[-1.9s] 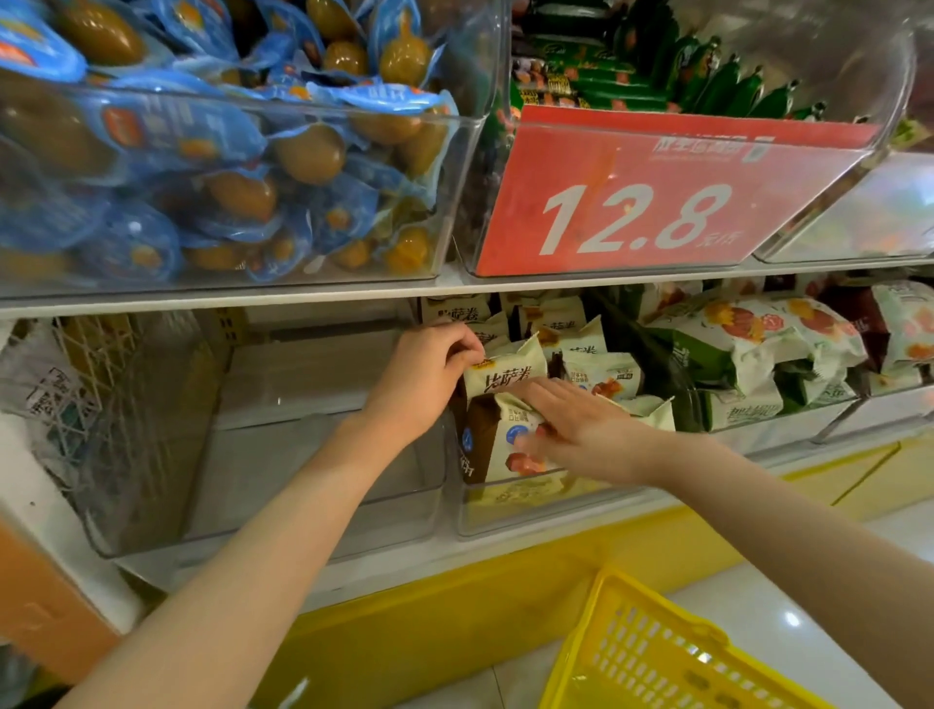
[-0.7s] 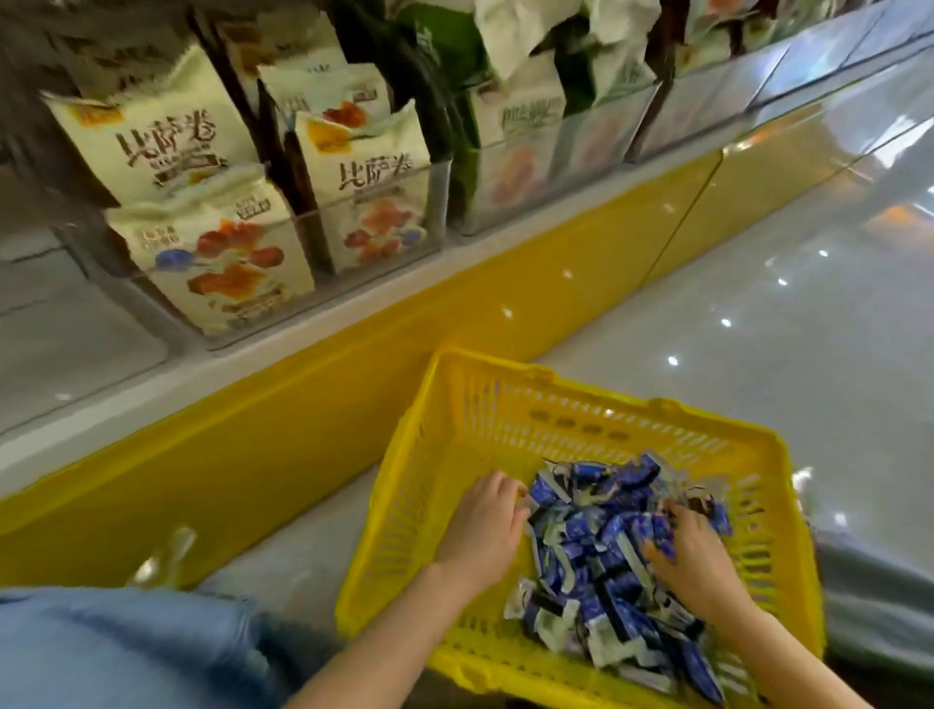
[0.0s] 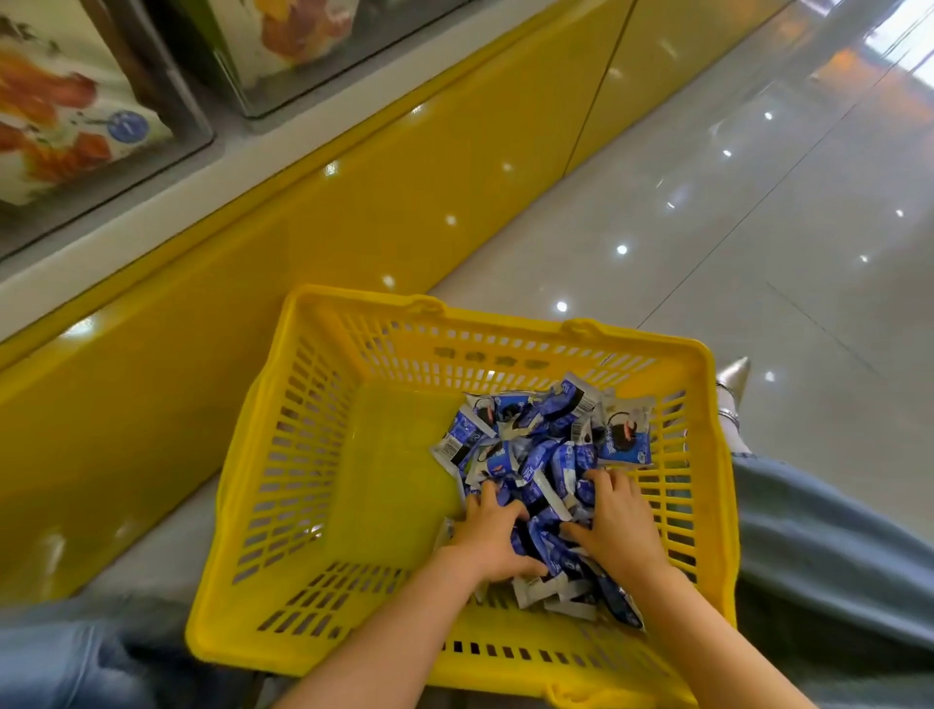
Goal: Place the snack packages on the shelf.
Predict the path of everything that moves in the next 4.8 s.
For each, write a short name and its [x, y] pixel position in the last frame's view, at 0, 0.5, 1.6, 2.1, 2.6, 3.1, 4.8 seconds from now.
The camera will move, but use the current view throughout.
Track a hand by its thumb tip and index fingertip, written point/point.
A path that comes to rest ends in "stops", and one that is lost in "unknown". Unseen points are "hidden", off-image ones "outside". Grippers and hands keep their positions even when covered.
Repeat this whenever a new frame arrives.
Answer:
bunch of blue cookie packets: [511, 504] [500, 505] [304, 481] outside hidden hidden hidden
blue cookie packet: hidden hidden [323, 410] hidden hidden hidden outside
left hand: [546, 566]/[525, 515] [518, 517]/[485, 486] [309, 450]/[295, 452] outside unknown
right hand: [555, 513]/[583, 466] [567, 500]/[590, 460] [312, 373]/[356, 343] unknown

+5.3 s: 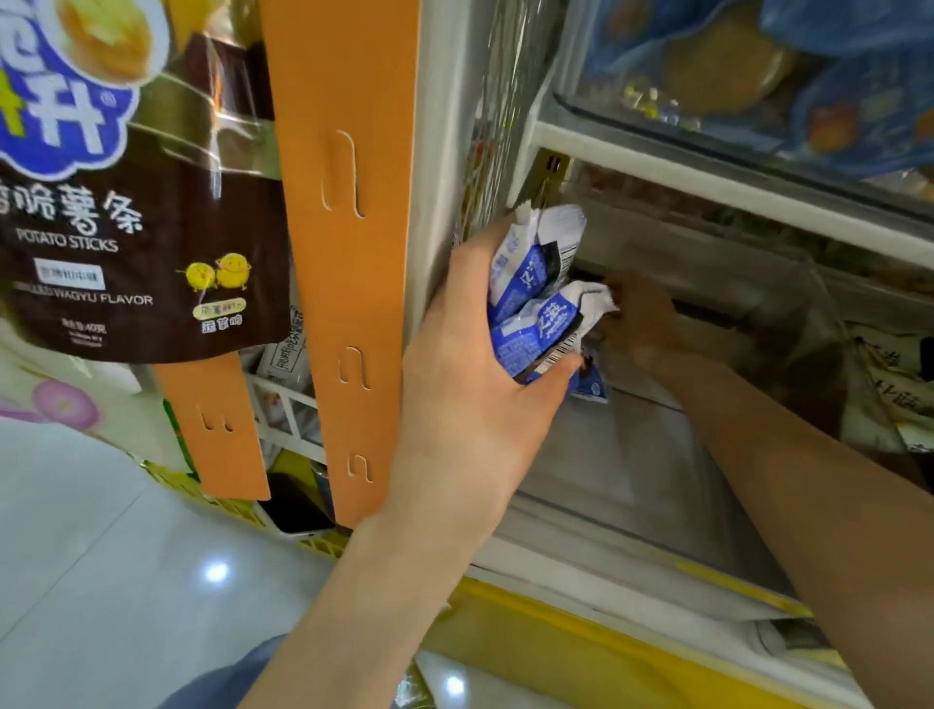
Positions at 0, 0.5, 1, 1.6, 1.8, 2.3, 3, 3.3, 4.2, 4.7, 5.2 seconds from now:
bunch of blue cookie packets: [543, 300] [544, 297] [542, 330] [540, 328] [543, 312] [613, 398] [842, 559] [832, 570] [565, 380] [576, 355] [596, 352]
blue cookie packet: [608, 372] [591, 381] [594, 412] hidden hidden hidden [550, 308] stops
blue cookie packet: hidden hidden hidden hidden hidden hidden outside outside [691, 337] [671, 329] [653, 321]
left hand: [585, 356]/[549, 233] [588, 355]/[544, 240] [594, 373]/[530, 268] [589, 376]/[528, 268] [591, 358]/[531, 264] [668, 436]/[614, 337] outside/[906, 545] outside/[918, 574] [602, 382]/[559, 353] [609, 358]/[579, 344] [623, 340]/[608, 323]

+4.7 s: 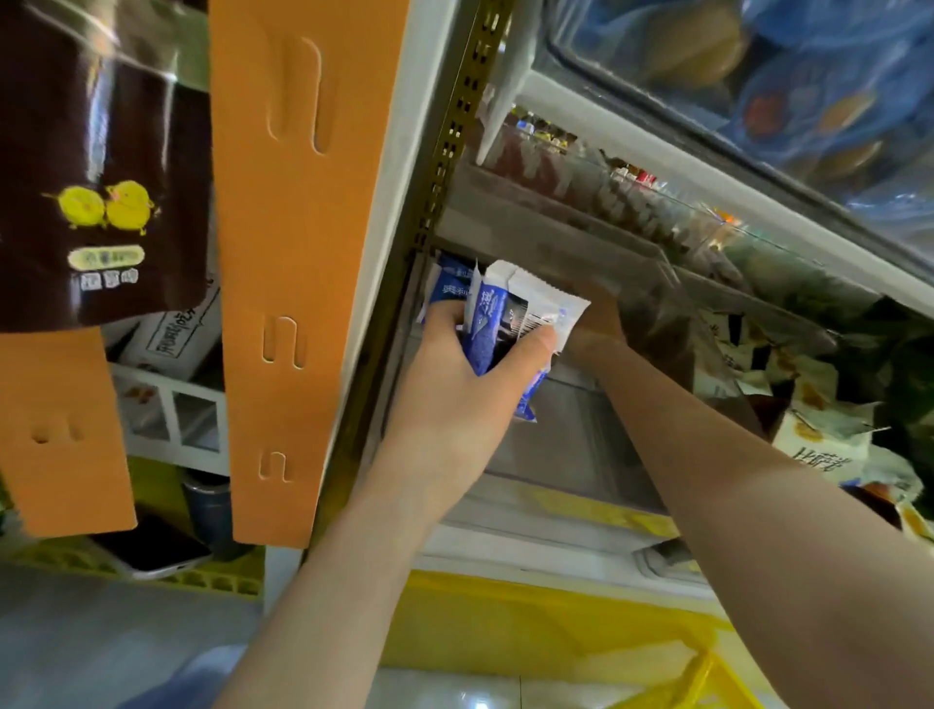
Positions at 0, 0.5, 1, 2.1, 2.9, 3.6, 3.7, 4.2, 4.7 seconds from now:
bunch of blue cookie packets: [514, 325] [528, 323] [556, 362] [534, 312] hidden hidden hidden hidden hidden
blue cookie packet: [563, 307] [545, 301] [529, 296] stops
blue cookie packet: hidden hidden hidden [623, 415] [531, 315] [525, 319] stops
blue cookie packet: hidden hidden hidden hidden [500, 314] [551, 356] [582, 391] [785, 431] [768, 506]
left hand: [546, 325]/[515, 315] [553, 310]/[537, 295] [600, 400]/[556, 345] [588, 343]/[545, 277] [522, 308]/[507, 293] [561, 373]/[560, 324] [592, 398]/[595, 345] [690, 373]/[698, 417] [697, 453]/[688, 410]

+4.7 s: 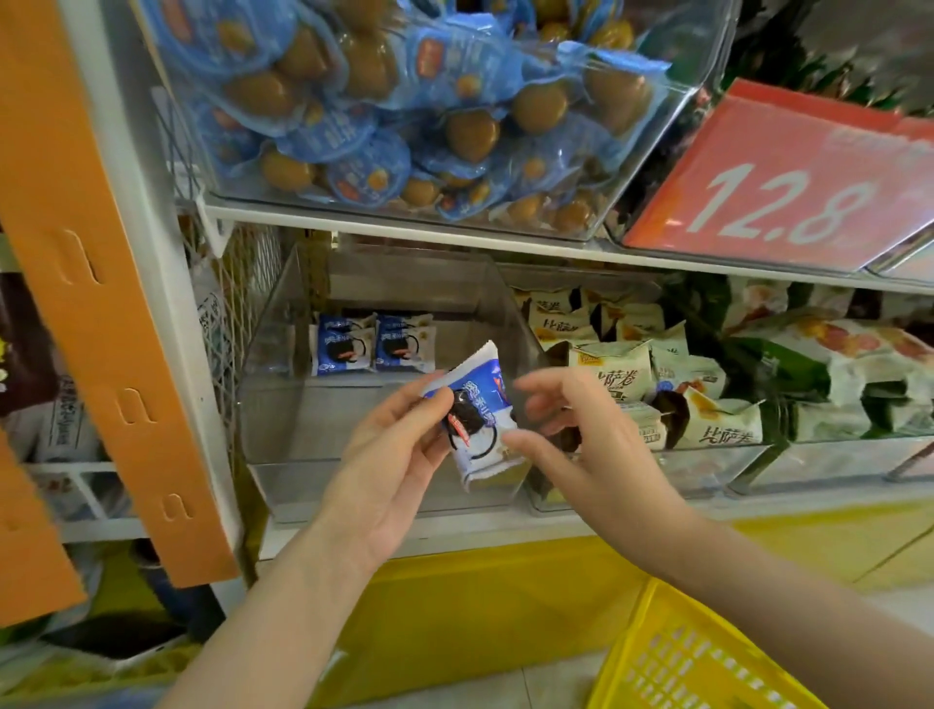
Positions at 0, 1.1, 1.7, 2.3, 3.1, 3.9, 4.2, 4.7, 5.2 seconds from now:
blue cookie packet: [477, 412] [373, 356] [344, 355] stops
left hand: [448, 395]/[456, 370] [369, 463]/[354, 473] [360, 456]/[369, 462] [553, 600]/[554, 586] [622, 674]/[617, 701] outside outside outside outside
right hand: [501, 432]/[501, 392] [361, 357]/[365, 331] [339, 345]/[341, 321] [633, 607]/[612, 579] outside outside outside outside outside

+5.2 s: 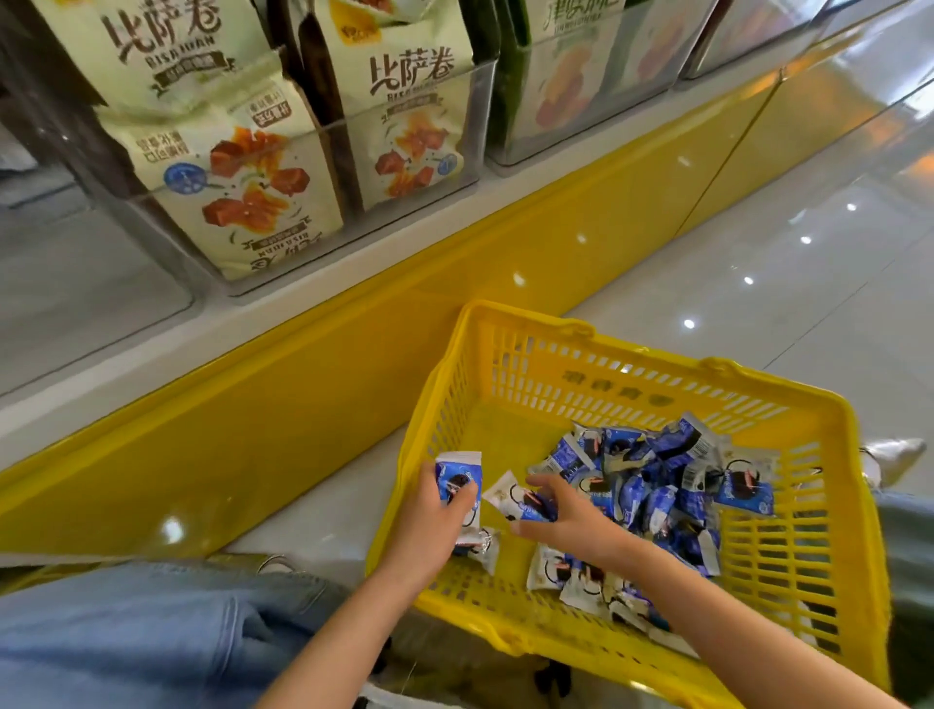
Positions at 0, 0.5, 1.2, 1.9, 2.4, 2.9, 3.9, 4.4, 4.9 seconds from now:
blue cookie packet: [458, 490] [434, 447] [259, 339] outside outside outside [33, 69] [104, 104] outside
blue cookie packet: [521, 501] [474, 485] [216, 314] outside outside hidden hidden hidden hidden
left hand: [472, 478]/[467, 469] [440, 440]/[448, 415] [155, 361]/[204, 277] outside outside outside outside outside outside
right hand: [506, 522]/[520, 478] [441, 522]/[455, 413] [232, 361]/[285, 296] outside outside outside outside [11, 90]/outside outside

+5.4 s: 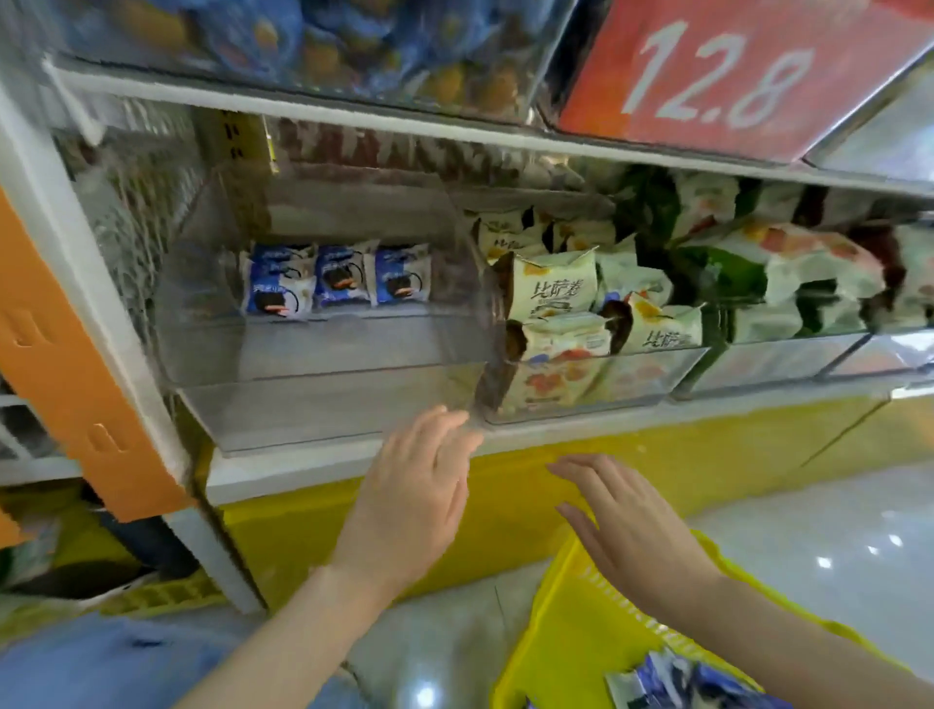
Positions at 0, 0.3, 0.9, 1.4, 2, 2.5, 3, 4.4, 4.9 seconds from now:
blue cookie packet: hidden outside outside [595, 689] [639, 653] [612, 666] [600, 674] [197, 355] [64, 336]
blue cookie packet: hidden outside outside outside outside outside outside [353, 271] hidden
left hand: [461, 461]/[472, 439] [549, 566]/[548, 539] [567, 575]/[564, 594] [565, 574]/[555, 566] [646, 655]/[634, 643] [630, 665]/[603, 638] [608, 668]/[609, 650] [277, 337]/[248, 308] [200, 309]/[160, 281]
right hand: [556, 485]/[552, 476] [652, 627]/[643, 596] outside/[547, 706] [598, 692]/[593, 670] [673, 700]/[657, 685] outside outside [362, 266]/[377, 257] unknown

